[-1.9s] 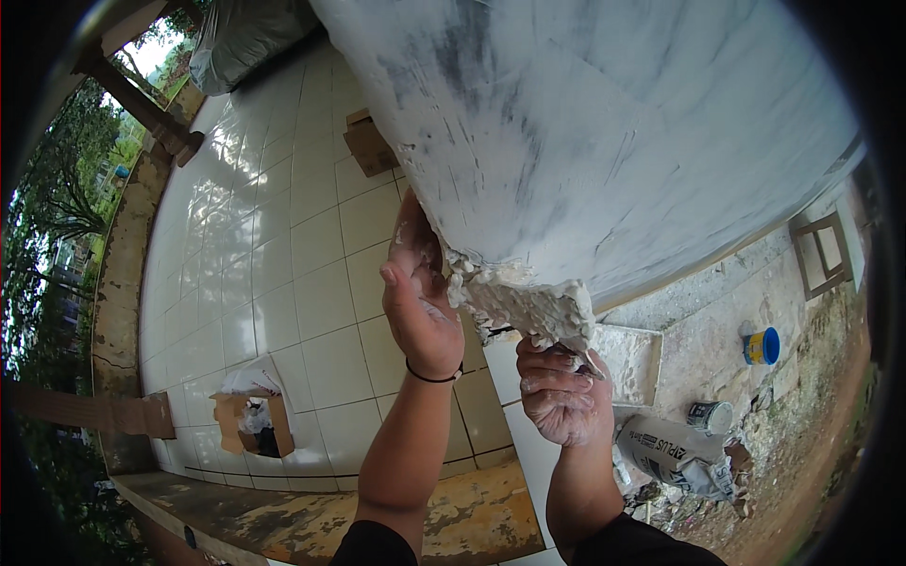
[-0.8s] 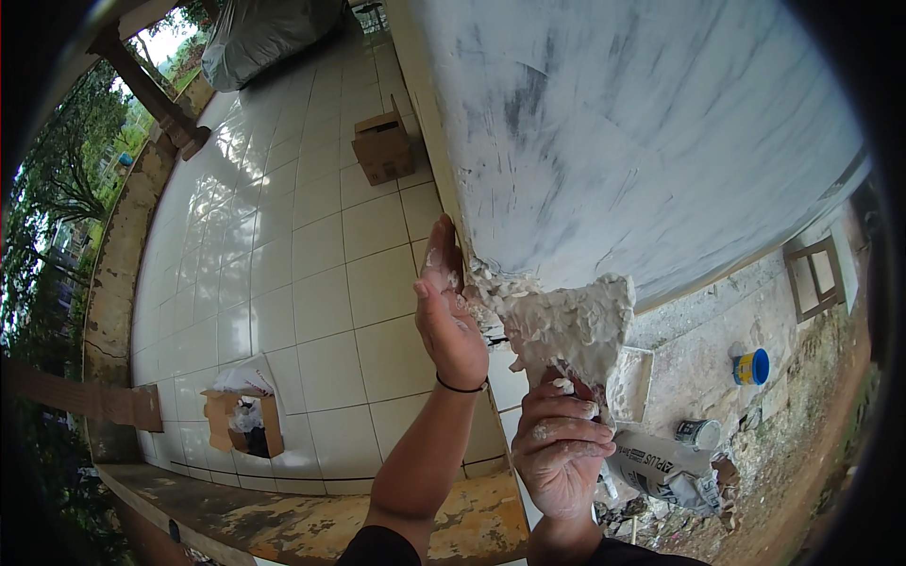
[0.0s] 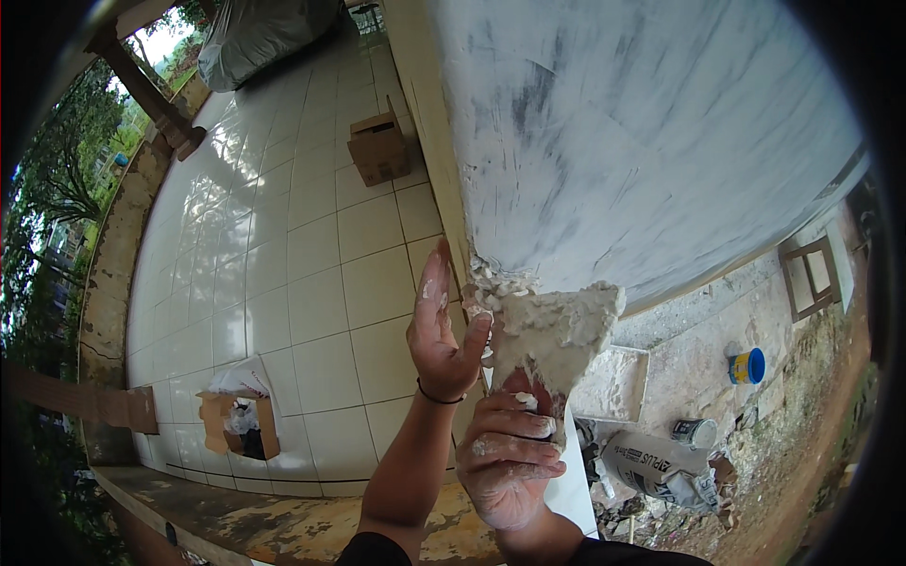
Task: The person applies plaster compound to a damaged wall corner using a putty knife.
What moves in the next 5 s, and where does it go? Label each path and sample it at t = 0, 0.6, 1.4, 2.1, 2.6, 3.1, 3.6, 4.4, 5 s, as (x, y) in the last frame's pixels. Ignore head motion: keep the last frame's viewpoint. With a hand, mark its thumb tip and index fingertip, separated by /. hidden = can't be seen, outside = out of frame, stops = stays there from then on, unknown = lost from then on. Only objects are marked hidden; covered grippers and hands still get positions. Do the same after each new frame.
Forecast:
plaster-covered putty knife: (542, 354) (564, 392) (541, 317) (534, 324) (528, 340) (524, 348) (537, 317) (568, 335) (557, 326)
left hand: (484, 312)/(436, 256) (488, 299)/(442, 241) (372, 280)/(413, 221) (405, 281)/(436, 223) (418, 281)/(442, 230) (372, 283)/(408, 228) (402, 288)/(434, 235) (408, 298)/(438, 244) (396, 311)/(429, 253)
right hand: (528, 385)/(533, 407) (557, 414)/(548, 432) (571, 333)/(575, 327) (556, 348)/(560, 345) (556, 356)/(562, 353) (547, 373)/(553, 367) (565, 340)/(570, 336) (592, 369)/(598, 367) (572, 360)/(575, 359)

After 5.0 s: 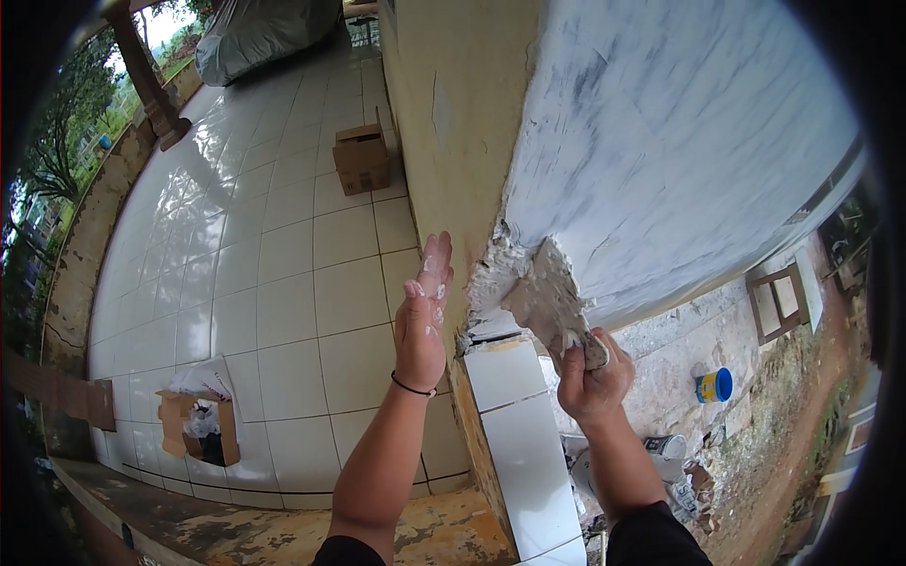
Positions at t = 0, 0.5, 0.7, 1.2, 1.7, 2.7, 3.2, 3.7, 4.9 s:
plaster-covered putty knife: (556, 311) (516, 315) (521, 315) (534, 319) (516, 318) (523, 311) (517, 315) (546, 341) (520, 300)
left hand: (407, 284)/(434, 238) (399, 289)/(430, 244) (419, 284)/(444, 244) (430, 285)/(453, 251) (429, 287)/(454, 249) (435, 282)/(453, 251) (434, 281)/(452, 250) (425, 285)/(446, 251) (432, 283)/(447, 243)
right hand: (571, 344)/(574, 343) (504, 359)/(510, 357) (511, 360)/(519, 355) (542, 361)/(550, 353) (519, 360)/(527, 351) (542, 350)/(550, 351) (522, 355)/(525, 353) (566, 368)/(555, 363) (540, 353)/(551, 336)

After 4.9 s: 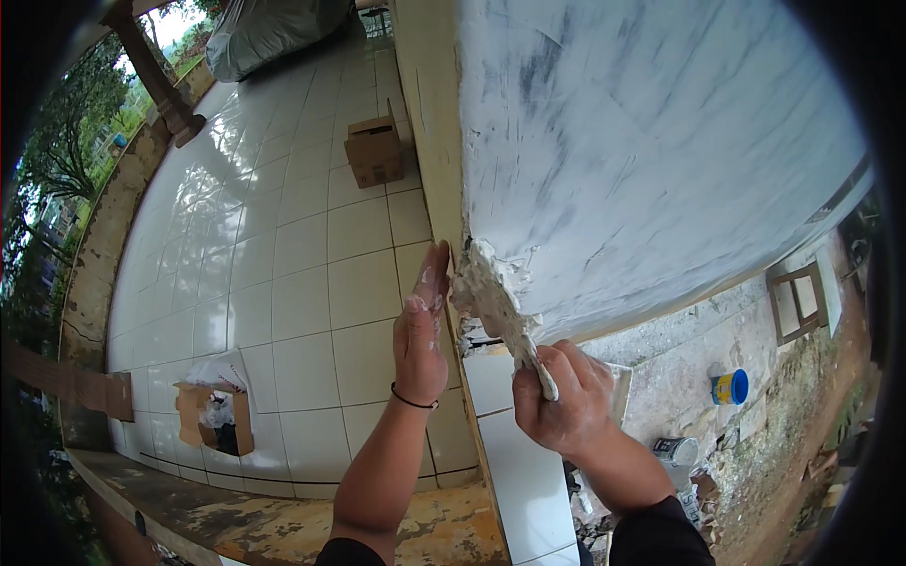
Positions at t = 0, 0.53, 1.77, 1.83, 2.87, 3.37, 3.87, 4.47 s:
plaster-covered putty knife: (504, 314) (510, 319) (540, 311) (544, 313) (569, 321) (564, 316) (575, 323) outside
left hand: (411, 297)/(434, 250) (459, 275)/(425, 237) (394, 280)/(435, 241) (395, 280)/(436, 243) (369, 308)/(408, 268) (371, 312)/(409, 271) (379, 377)/(406, 342) outside
right hand: (524, 370)/(535, 355) (531, 371)/(540, 362) (563, 341)/(566, 334) (568, 343)/(571, 336) (594, 339)/(601, 331) (590, 340)/(596, 334) (604, 351)/(605, 348) outside

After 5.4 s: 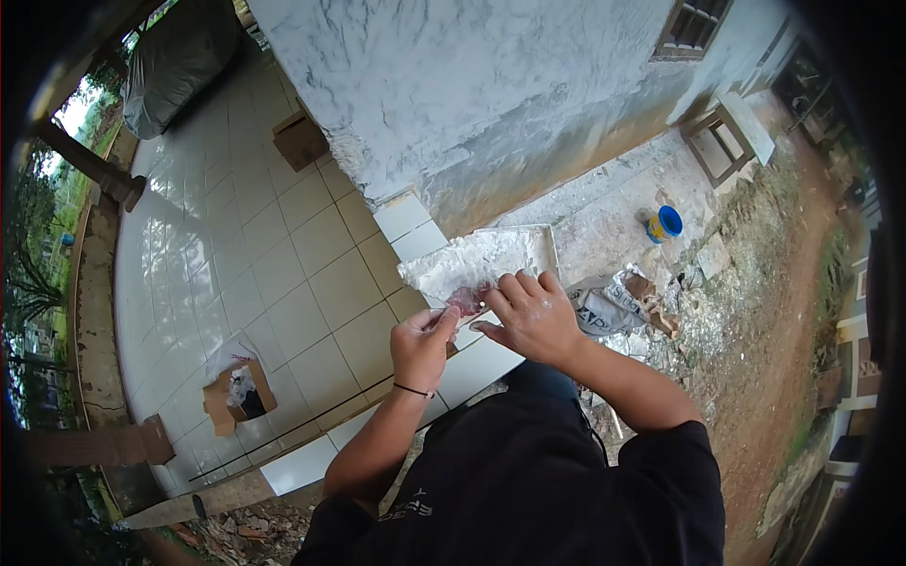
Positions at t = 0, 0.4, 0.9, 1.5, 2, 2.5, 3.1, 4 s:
plaster-covered putty knife: (456, 283) (452, 222) (399, 187) (358, 157) (359, 155) (361, 156) (368, 172) (369, 159)
left hand: (454, 311)/(456, 318) (442, 236)/(460, 245) (348, 311)/(362, 306) (294, 165)/(309, 156) (296, 151)/(319, 143) (295, 159)/(314, 151) (299, 161)/(318, 155) (313, 162)/(326, 159)
right hand: (488, 326)/(501, 302) (485, 241)/(483, 228) (415, 174)/(414, 182) (370, 150)/(368, 155) (373, 147)/(374, 148) (374, 144)/(381, 150) (384, 157)/(382, 172) (389, 153)/(387, 160)

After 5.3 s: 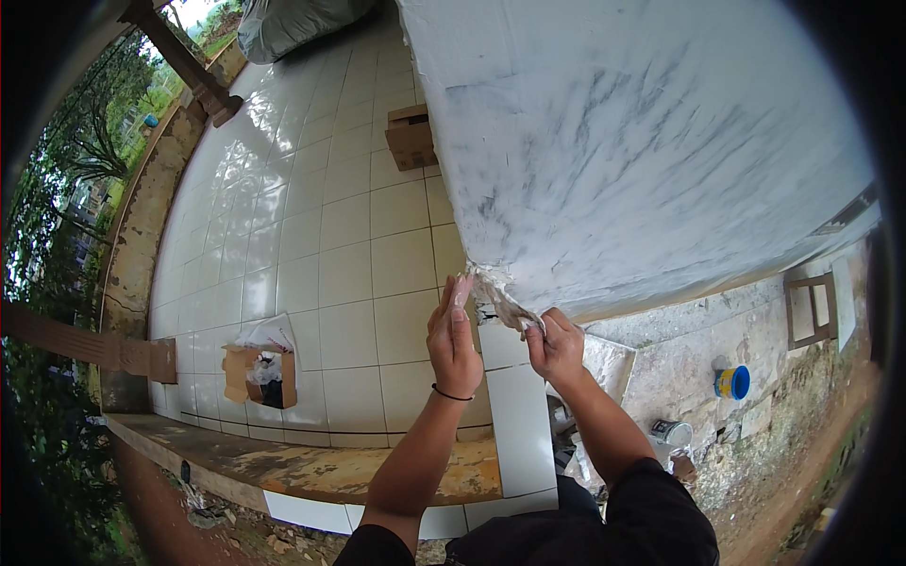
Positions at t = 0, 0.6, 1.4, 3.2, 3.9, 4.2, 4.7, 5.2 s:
plaster-covered putty knife: (512, 311) (507, 300) (528, 295) (506, 282) (507, 290) (512, 292) (520, 302) (519, 304)
left hand: (454, 311)/(462, 285) (421, 359)/(428, 333) unknown
right hand: (530, 325)/(540, 336) (526, 311)/(536, 319) (549, 305)/(559, 308) (527, 281)/(540, 282) (535, 286)/(548, 303) (538, 289)/(550, 306) (542, 303)/(547, 312) (544, 309)/(541, 309)

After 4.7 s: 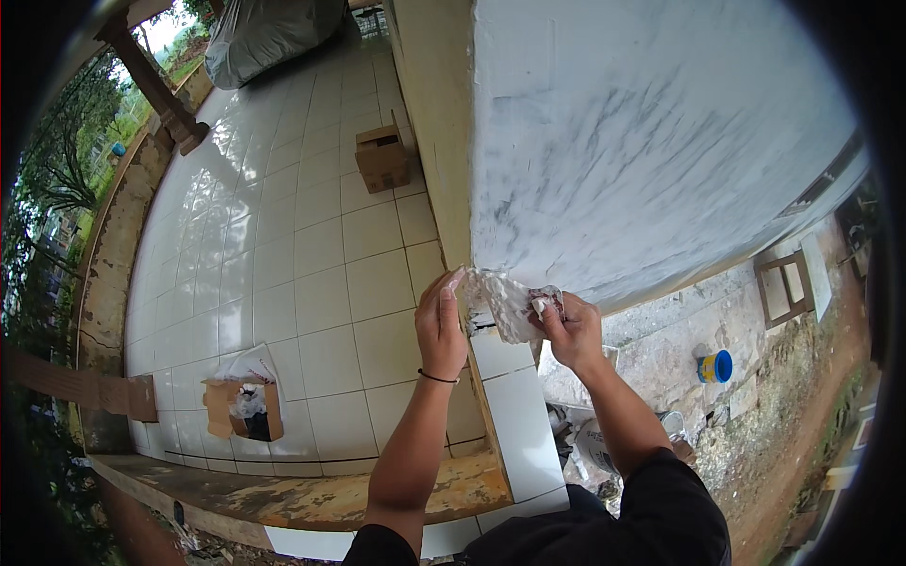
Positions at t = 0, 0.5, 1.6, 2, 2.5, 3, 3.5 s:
plaster-covered putty knife: (520, 306) (518, 309) (519, 313) (520, 321) (553, 404) (514, 322) (499, 317)
left hand: (444, 289)/(459, 274) (453, 300)/(469, 280) (449, 312)/(458, 289) (443, 318)/(449, 294) (433, 455)/(435, 437) (437, 380)/(439, 353) (447, 349)/(449, 322)
right hand: (541, 305)/(545, 313) (542, 310)/(538, 311) (540, 321)/(553, 331) (541, 331)/(551, 342) (574, 400)/(564, 409) (538, 330)/(533, 328) (523, 326)/(518, 324)

